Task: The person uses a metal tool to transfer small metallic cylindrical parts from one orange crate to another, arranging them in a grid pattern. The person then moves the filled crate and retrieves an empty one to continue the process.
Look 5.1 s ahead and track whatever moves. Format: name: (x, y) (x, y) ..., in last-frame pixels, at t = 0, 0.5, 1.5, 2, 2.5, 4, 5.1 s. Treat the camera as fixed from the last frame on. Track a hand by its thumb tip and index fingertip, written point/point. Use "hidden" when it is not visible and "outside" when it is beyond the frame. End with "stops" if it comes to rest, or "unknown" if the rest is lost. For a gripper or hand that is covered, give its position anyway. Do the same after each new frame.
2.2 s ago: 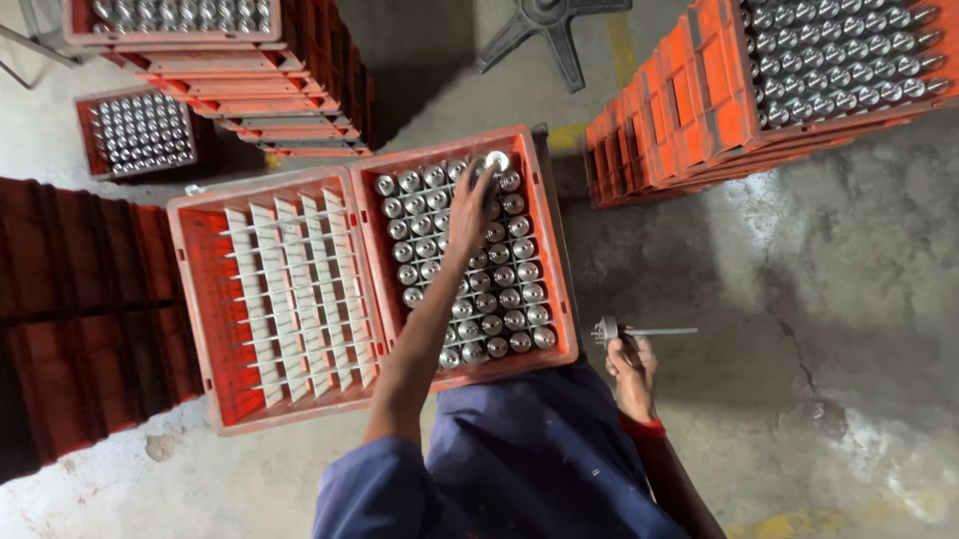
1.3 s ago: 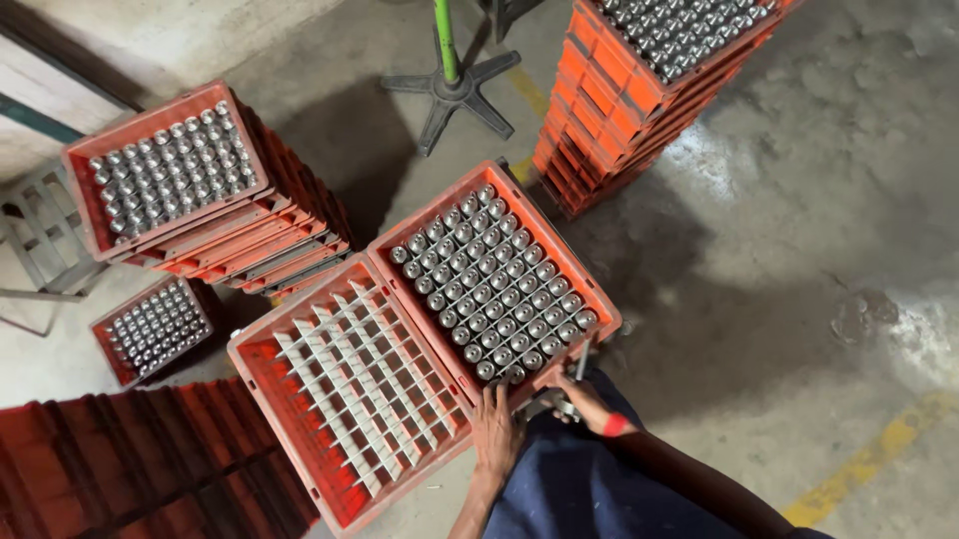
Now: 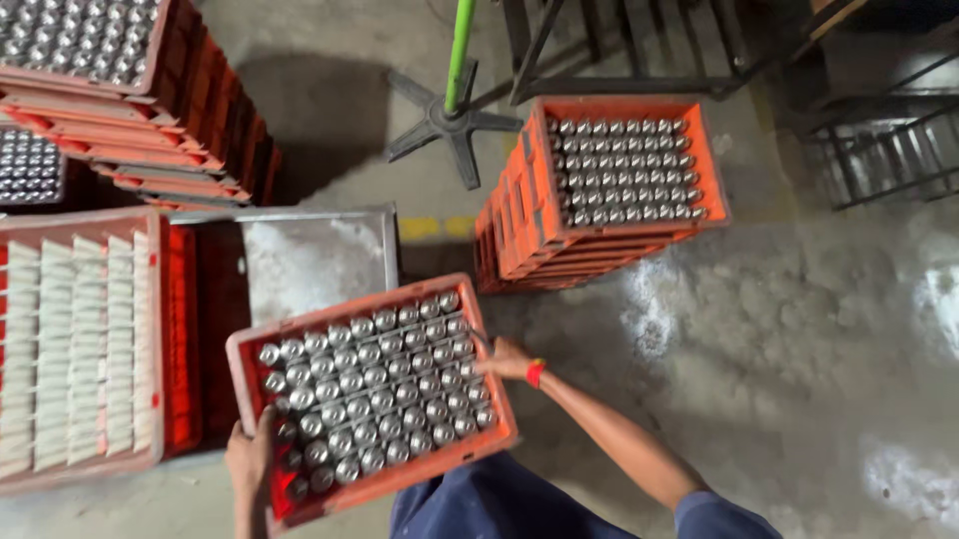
metal pin gauge tool with rod handle: (487, 352) (501, 349) (752, 210) (757, 149) (758, 159) (764, 131) (508, 481)
orange crate full of metal cylinders: (372, 398) (384, 385) (639, 228) (650, 172) (655, 199) (648, 134) (648, 134)
left hand: (274, 399)/(254, 413) (315, 362)/(310, 376) (553, 199)/(527, 202) (568, 141)/(535, 155) (572, 198)/(550, 202) (567, 182)/(528, 175) (424, 521)/(409, 468)
right hand: (463, 368)/(475, 350) (481, 365)/(502, 356) (730, 223)/(738, 224) (734, 159)/(735, 162) (735, 167)/(745, 167) (751, 106)/(747, 114) (503, 476)/(496, 469)

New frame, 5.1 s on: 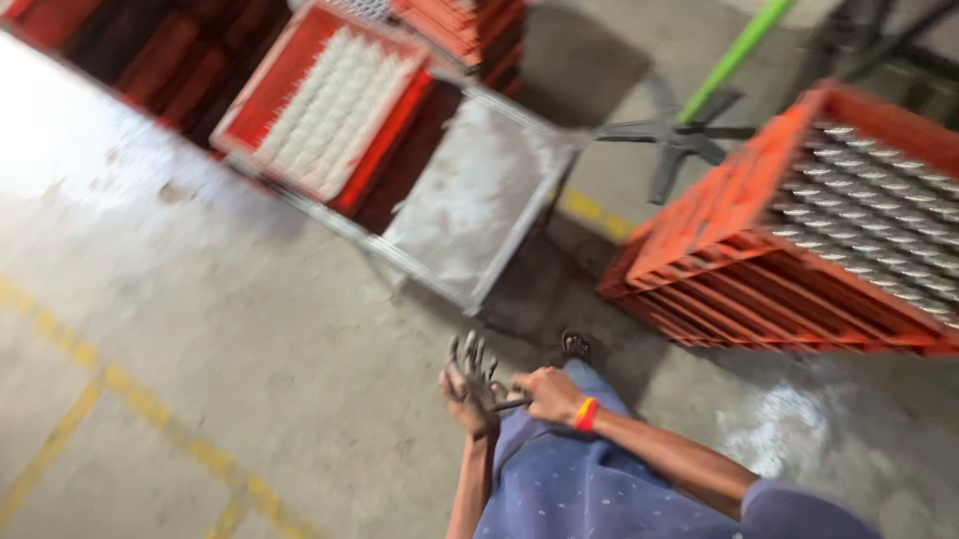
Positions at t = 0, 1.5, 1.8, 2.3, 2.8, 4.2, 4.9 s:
metal pin gauge tool with rod handle: (514, 403) (366, 155) (412, 190) (496, 241) (506, 240) (520, 245) (250, 136)
orange crate with white divider grid: (327, 108) (287, 68) (327, 96) (420, 146) (442, 162) (468, 175) (435, 150)
left hand: (438, 371)/(454, 335) (236, 193)/(243, 189) (286, 165)/(270, 143) (370, 197)/(357, 174) (357, 201)/(366, 215) (311, 249)/(317, 252) (91, 106)/(97, 112)
right hand: (512, 395)/(511, 388) (339, 152)/(373, 157) (390, 181)/(423, 184) (473, 226)/(493, 234) (481, 229)/(505, 235) (494, 237)/(516, 240) (264, 104)/(246, 122)

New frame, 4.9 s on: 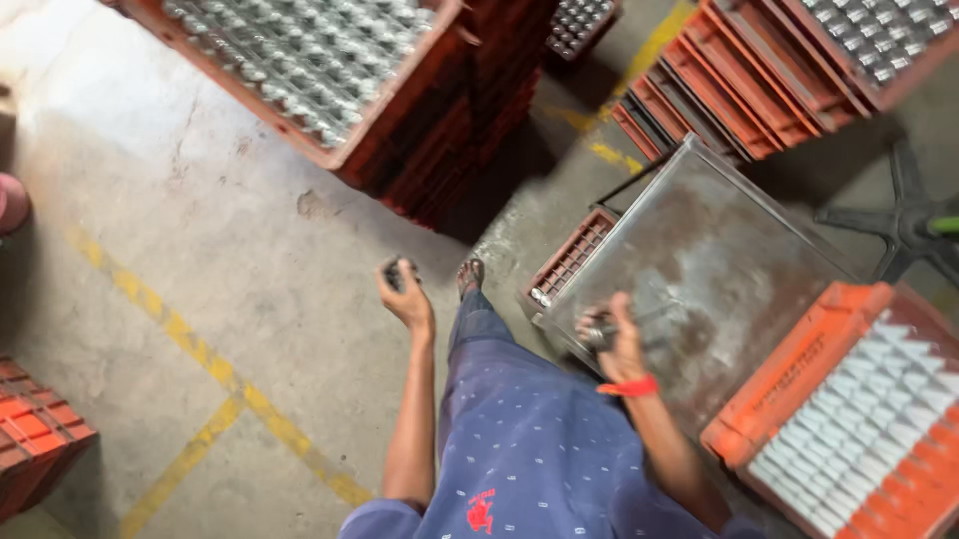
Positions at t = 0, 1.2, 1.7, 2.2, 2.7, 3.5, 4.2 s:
metal pin gauge tool with rod handle: (602, 332) hidden hidden (617, 413) (630, 488) (628, 426) (635, 397)
orange crate full of metal cylinders: (300, 52) (319, 50) (432, 164) (524, 297) (621, 332) (706, 311) (714, 305)
left hand: (402, 260)/(401, 261) (313, 153)/(279, 169) (348, 99)/(326, 89) (452, 222)/(449, 205) (626, 251)/(605, 240) (808, 271)/(790, 231) (594, 308)/(585, 275)
right hand: (624, 292)/(595, 309) (382, 143)/(387, 154) (504, 286)/(503, 292) (579, 400)/(587, 398) (595, 457)/(595, 464) (620, 377)/(620, 377) (636, 366)/(609, 376)

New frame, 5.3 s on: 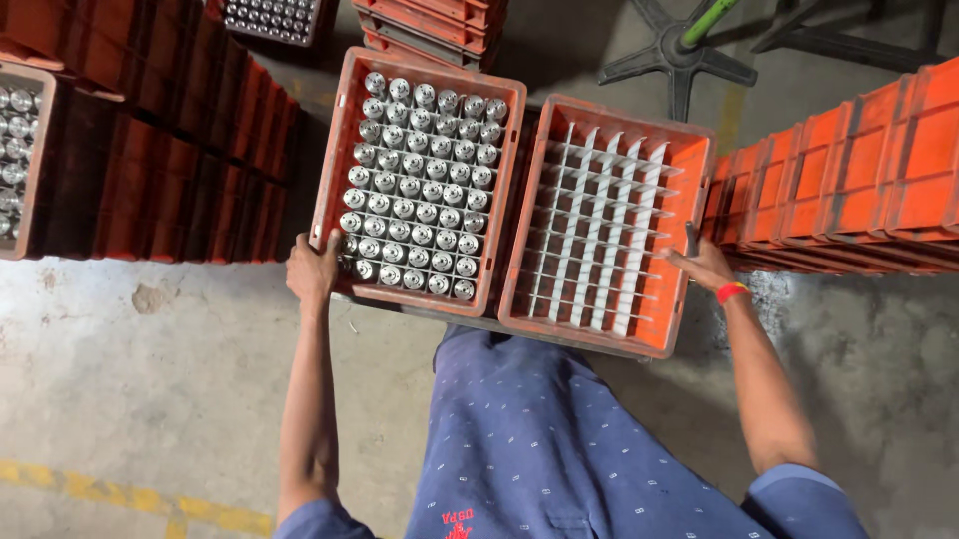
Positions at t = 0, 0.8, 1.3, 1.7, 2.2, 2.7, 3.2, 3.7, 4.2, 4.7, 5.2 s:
metal pin gauge tool with rod handle: (692, 243) (679, 241) (677, 240) (675, 239) (672, 240) (595, 306) (547, 332) (554, 306) (594, 308) (623, 286) (596, 308)
orange crate with white divider grid: (607, 226) (594, 226) stops
small metal cylinder: (463, 289) (463, 289) (463, 289) (463, 289) (463, 289) (463, 289) (460, 296) (471, 286) (548, 329) (504, 309) (502, 309)
left hand: (343, 227)/(309, 232) (338, 221)/(313, 231) (341, 219)/(320, 227) (341, 218)/(316, 229) (321, 208)/(295, 203) (438, 289)/(458, 267) (464, 306)/(476, 295) (492, 300)/(484, 287) (554, 345)/(546, 316) (494, 327)/(492, 295) (444, 301)/(447, 286)
right hand: (652, 240)/(672, 233) (639, 256)/(648, 246) (639, 255)/(653, 253) (633, 253)/(643, 251) (654, 223)/(665, 232) (620, 284)/(594, 288) (525, 340)/(524, 318) (525, 321)/(533, 291) (571, 341)/(563, 301) (601, 302)/(601, 281) (574, 320)/(577, 299)

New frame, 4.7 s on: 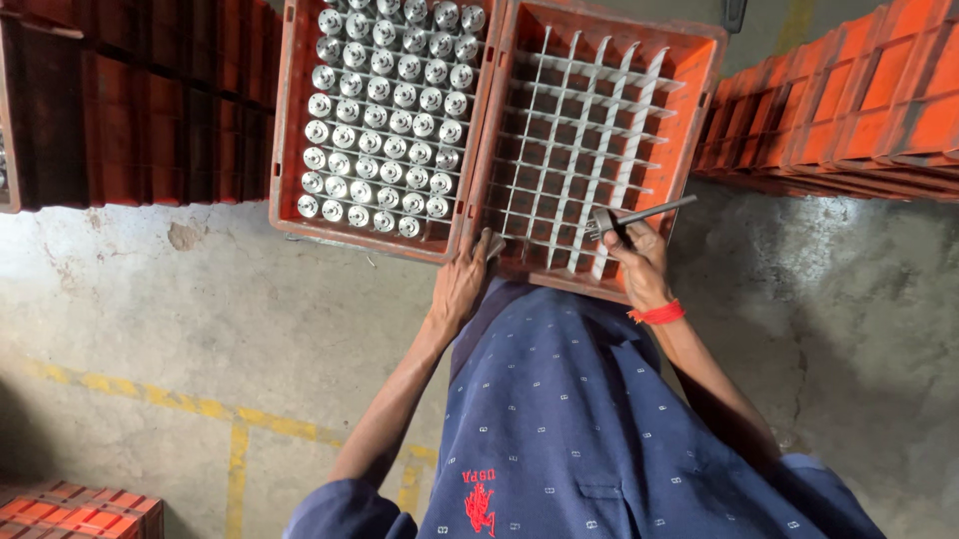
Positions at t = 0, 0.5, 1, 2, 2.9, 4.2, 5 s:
metal pin gauge tool with rod handle: (629, 219) (599, 243) (582, 247) (604, 247) (580, 246) (657, 238) (601, 249)
small metal cylinder: (437, 207) (437, 207) (423, 209) (538, 275) (514, 250) stops
small metal cylinder: (441, 183) (441, 183) (441, 183) (441, 183) (443, 186) (540, 259) (538, 254)
left hand: (488, 264)/(486, 230) (437, 238)/(439, 222) (436, 226)/(419, 197) (551, 292)/(536, 262) (461, 198)/(448, 170) (536, 273)/(533, 238) (465, 167)/(449, 141)
right hand: (603, 237)/(606, 213) (573, 257)/(579, 233) (554, 260)/(563, 236) (585, 264)/(585, 243) (564, 274)/(572, 238) (628, 259)/(635, 232) (577, 262)/(585, 240)

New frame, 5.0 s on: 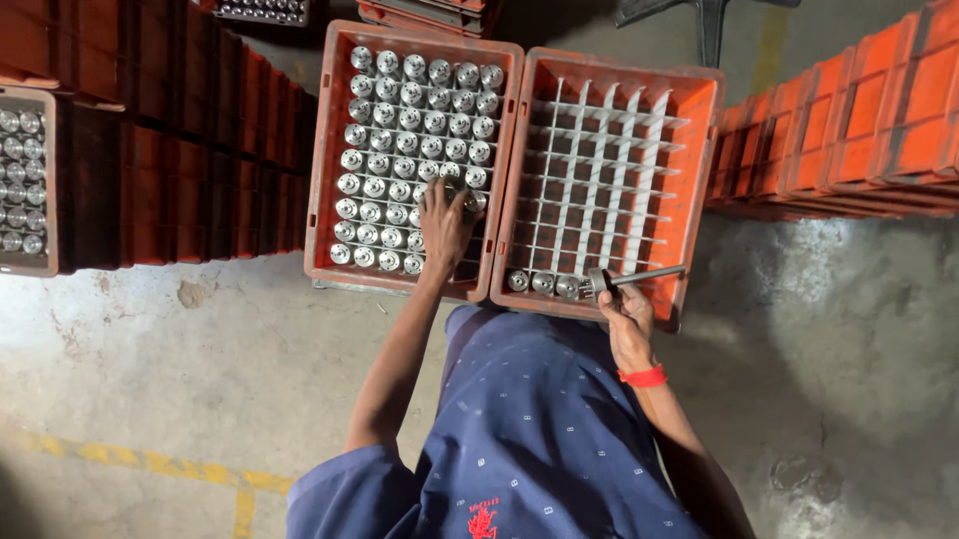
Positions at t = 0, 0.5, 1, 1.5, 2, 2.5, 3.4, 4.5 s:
metal pin gauge tool with rod handle: (622, 280) (615, 283) (654, 301) (684, 275) (648, 297) (631, 294) (631, 285) (646, 280)
small metal cylinder: (474, 202) (504, 239) (601, 322) (586, 294) stops
small metal cylinder: (477, 177) (477, 177) (477, 177) (477, 177) (477, 177) (475, 182) (588, 300) (611, 297)
left hand: (483, 211)/(467, 187) (532, 251)/(519, 246) (601, 330)/(595, 309) (580, 316)/(578, 280) (479, 245)/(487, 225) (490, 196)/(479, 175) (594, 316)/(590, 286) (481, 169)/(462, 138)
right hand: (600, 294)/(604, 272) (591, 304)/(593, 276) (629, 330)/(629, 294) (654, 295)/(653, 270) (621, 310)/(629, 285) (602, 308)/(611, 283) (611, 310)/(610, 277) (619, 294)/(623, 273)

